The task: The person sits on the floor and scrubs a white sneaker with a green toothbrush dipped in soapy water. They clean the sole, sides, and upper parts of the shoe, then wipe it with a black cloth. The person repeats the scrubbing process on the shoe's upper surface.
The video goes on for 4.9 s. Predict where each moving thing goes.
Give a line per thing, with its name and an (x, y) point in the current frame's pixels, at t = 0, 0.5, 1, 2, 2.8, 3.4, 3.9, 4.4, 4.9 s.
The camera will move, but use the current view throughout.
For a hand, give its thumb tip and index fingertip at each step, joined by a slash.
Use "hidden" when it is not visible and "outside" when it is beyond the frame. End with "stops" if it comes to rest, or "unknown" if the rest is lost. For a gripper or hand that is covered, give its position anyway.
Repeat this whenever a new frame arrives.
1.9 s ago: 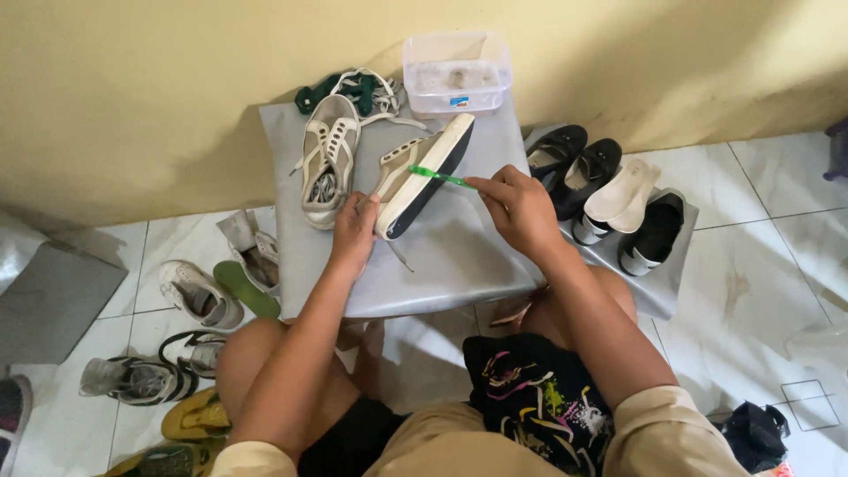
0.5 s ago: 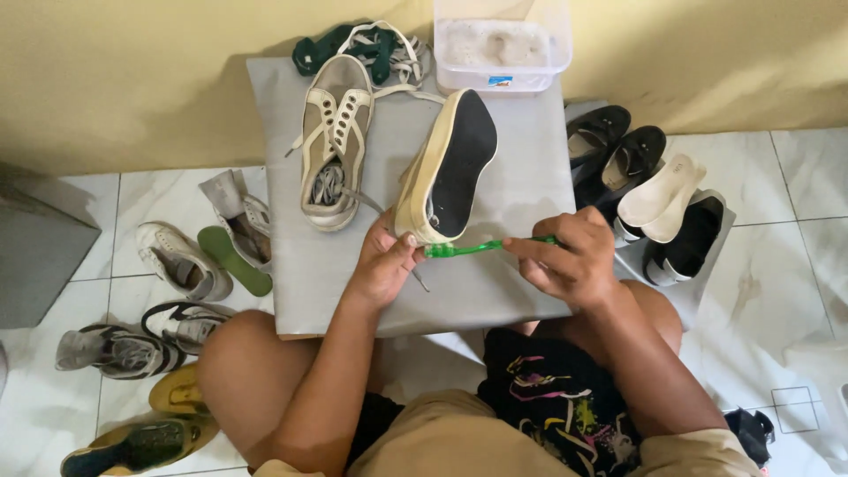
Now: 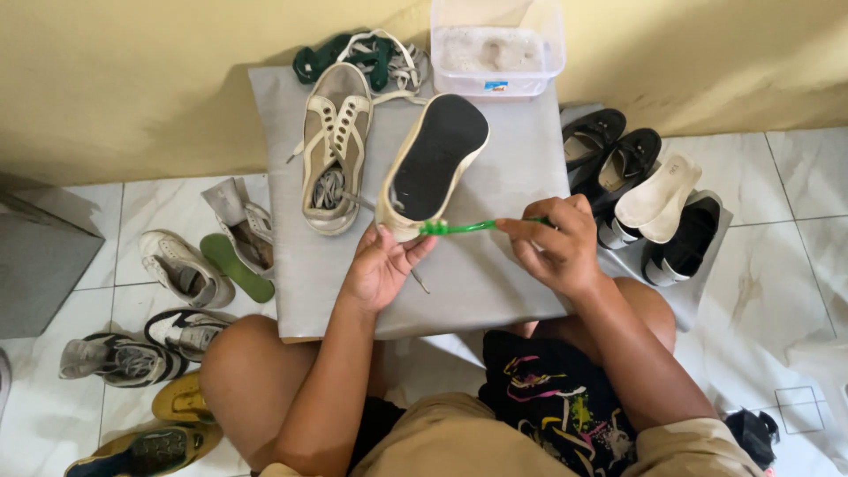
white and beige sneaker: (432, 164) (435, 187) (441, 184) (437, 183) (443, 185) (435, 187) stops
green toothbrush: (477, 227) (481, 193) (507, 170) (506, 162) (529, 149) (518, 56) (505, 65) (525, 61) (501, 60)
left hand: (381, 227)/(402, 201) (381, 248)/(410, 226) (387, 244)/(411, 223) (381, 247)/(414, 228) (391, 251)/(423, 231) (380, 244)/(436, 229) (384, 250)/(433, 233) stops
right hand: (513, 224)/(497, 226) (510, 206)/(498, 197) (536, 190)/(523, 178) (537, 186)/(523, 173) (530, 183)/(535, 150) (540, 62)/(532, 56) (517, 59)/(527, 72) (542, 69)/(536, 58) (531, 70)/(514, 61)

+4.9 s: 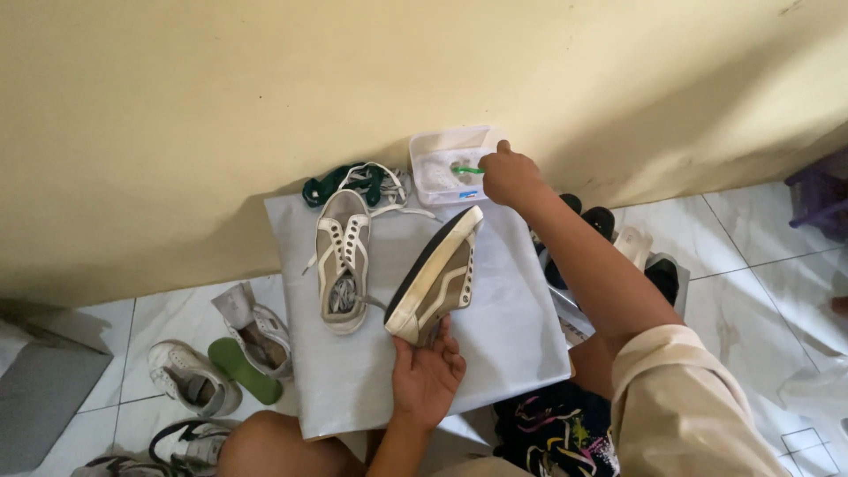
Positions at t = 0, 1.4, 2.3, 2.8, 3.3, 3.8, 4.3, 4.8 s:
green toothbrush: (474, 171) (513, 187) (523, 183) (527, 197) (535, 194) (520, 204) (468, 273) (448, 293)
right hand: (499, 176)/(484, 170) (548, 202)/(526, 191) (543, 215)/(536, 194) (547, 228)/(540, 209) (552, 224)/(546, 205) (538, 237)/(533, 215) (499, 290)/(484, 281) (483, 312)/(474, 309)

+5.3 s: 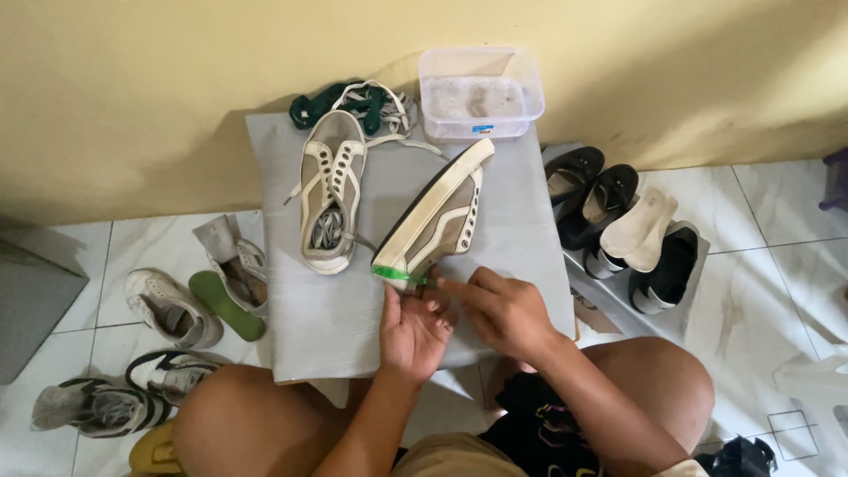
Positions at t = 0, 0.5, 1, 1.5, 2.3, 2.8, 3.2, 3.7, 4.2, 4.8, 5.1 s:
green toothbrush: (416, 280) (447, 247) (496, 203) (500, 202) (475, 213) (494, 193) (468, 215) (485, 210) (475, 214) (511, 188) (517, 187)
left hand: (382, 286)/(427, 270) (385, 287)/(426, 270) (384, 287)/(423, 274) (384, 285)/(422, 273) (384, 285)/(424, 270) (391, 286)/(425, 265) (391, 286)/(425, 265) (375, 290)/(434, 271) (447, 270)/(456, 266) (420, 250)/(451, 256) (422, 252)/(451, 252)
right hand: (469, 297)/(447, 289) (487, 276)/(469, 259) (532, 234)/(515, 219) (535, 228)/(518, 214) (509, 243)/(496, 231) (528, 228)/(516, 204) (509, 248)/(492, 226) (512, 243)/(501, 220) (508, 247)/(494, 225) (530, 219)/(524, 198) (537, 218)/(527, 197)

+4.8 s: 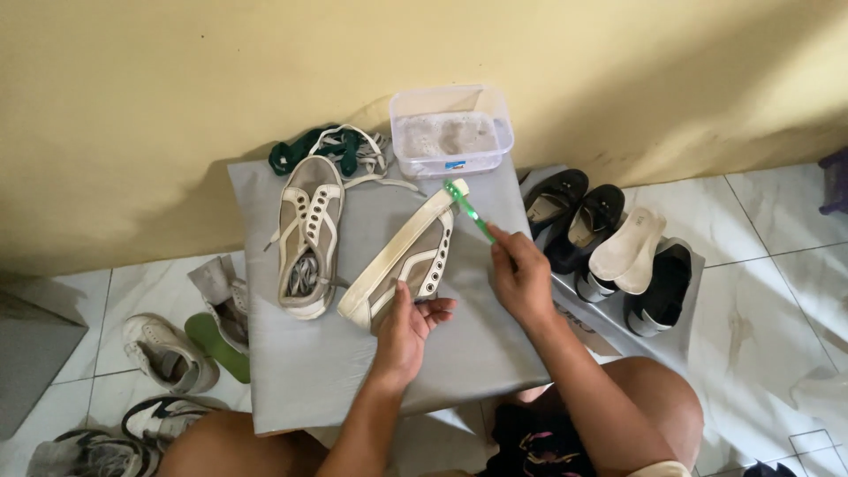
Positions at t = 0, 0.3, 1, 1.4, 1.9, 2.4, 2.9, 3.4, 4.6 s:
green toothbrush: (474, 216) (481, 214) (456, 230) (445, 237) (452, 232) (422, 264) (458, 232) (454, 235) (449, 238)
left hand: (391, 282)/(424, 285) (393, 284)/(425, 281) (392, 280)/(423, 277) (394, 280)/(423, 272) (401, 277)/(431, 275) (410, 275)/(437, 278) (406, 275)/(436, 276) stops
right hand: (496, 245)/(488, 225) (503, 243)/(492, 224) (486, 257)/(471, 238) (476, 264)/(464, 247) (482, 259)/(467, 240) (456, 291)/(440, 276) (485, 265)/(471, 247) (486, 267)/(469, 248) (480, 268)/(464, 252)

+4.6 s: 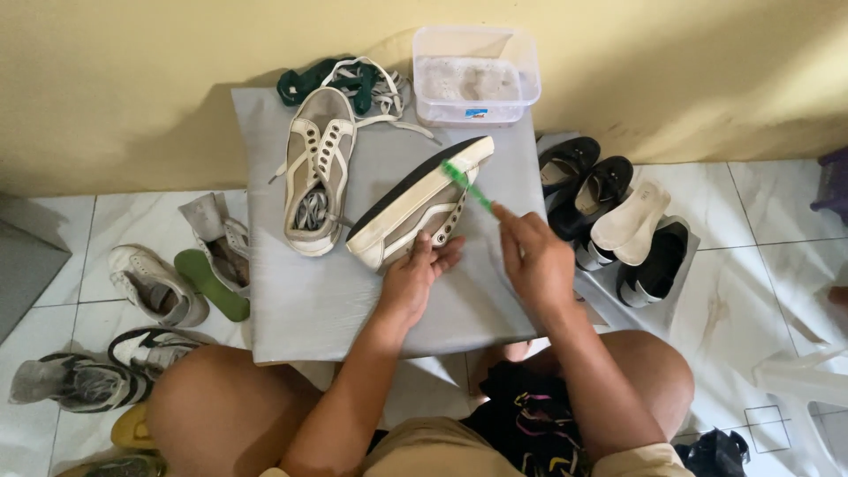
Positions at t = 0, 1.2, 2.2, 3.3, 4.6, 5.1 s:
green toothbrush: (477, 195) (517, 109) (506, 106) (540, 105) (560, 116) (573, 123)
left hand: (419, 234)/(451, 238) (417, 235)/(440, 238) (409, 235)/(434, 240) (364, 265)/(394, 261) (366, 271)/(392, 273) (378, 273)/(402, 271)
right hand: (505, 229)/(492, 211) (528, 136)/(527, 114) (536, 104)/(531, 99) (563, 123)/(552, 105) (586, 154)/(574, 130) (595, 169)/(590, 136)

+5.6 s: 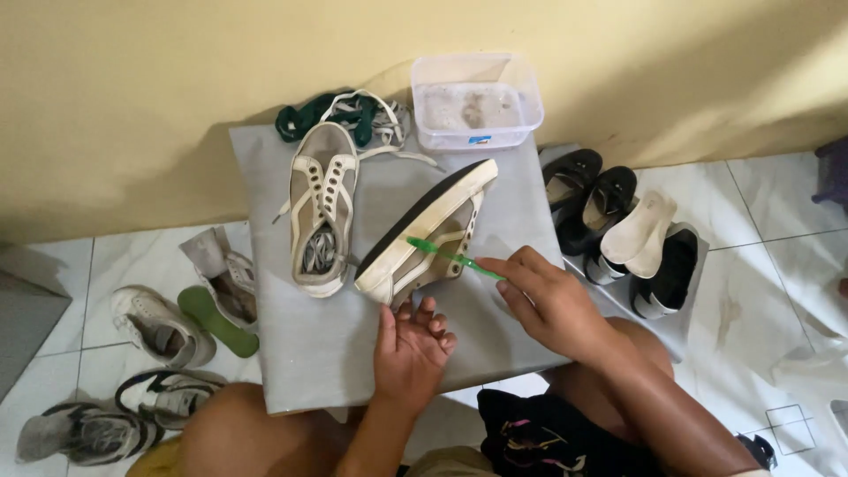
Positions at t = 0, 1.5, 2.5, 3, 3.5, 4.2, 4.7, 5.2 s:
green toothbrush: (461, 260) (460, 244) (474, 235) (472, 234) (475, 233) (455, 252) (473, 229) (492, 225)
left hand: (383, 307)/(406, 309) (394, 306)/(427, 296) stops
right hand: (508, 290)/(481, 264) (505, 286)/(481, 257) (516, 280)/(496, 250) (513, 278)/(494, 249) (518, 278)/(497, 249) (501, 296)/(476, 263) (515, 273)/(496, 243) (532, 273)/(515, 242)

